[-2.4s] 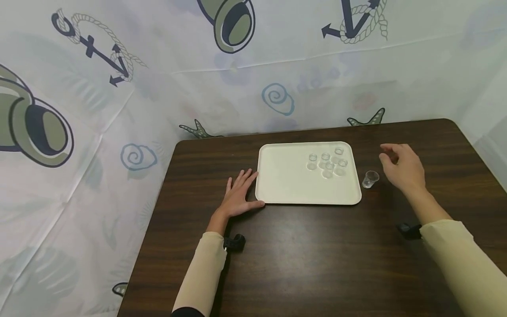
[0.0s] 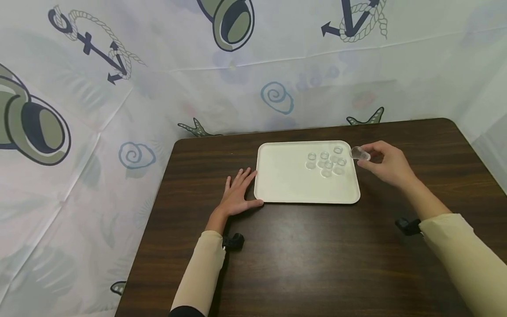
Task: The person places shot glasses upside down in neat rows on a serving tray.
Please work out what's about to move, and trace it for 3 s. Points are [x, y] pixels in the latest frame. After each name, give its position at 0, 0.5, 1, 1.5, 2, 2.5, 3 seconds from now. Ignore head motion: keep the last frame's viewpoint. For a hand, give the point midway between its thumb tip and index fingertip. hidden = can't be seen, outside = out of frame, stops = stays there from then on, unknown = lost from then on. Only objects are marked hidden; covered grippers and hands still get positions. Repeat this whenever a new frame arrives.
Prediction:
clear shot glass: [360, 154] [333, 164] [315, 174] stops
right hand: [352, 157] [326, 165] [313, 167] [310, 173] stops

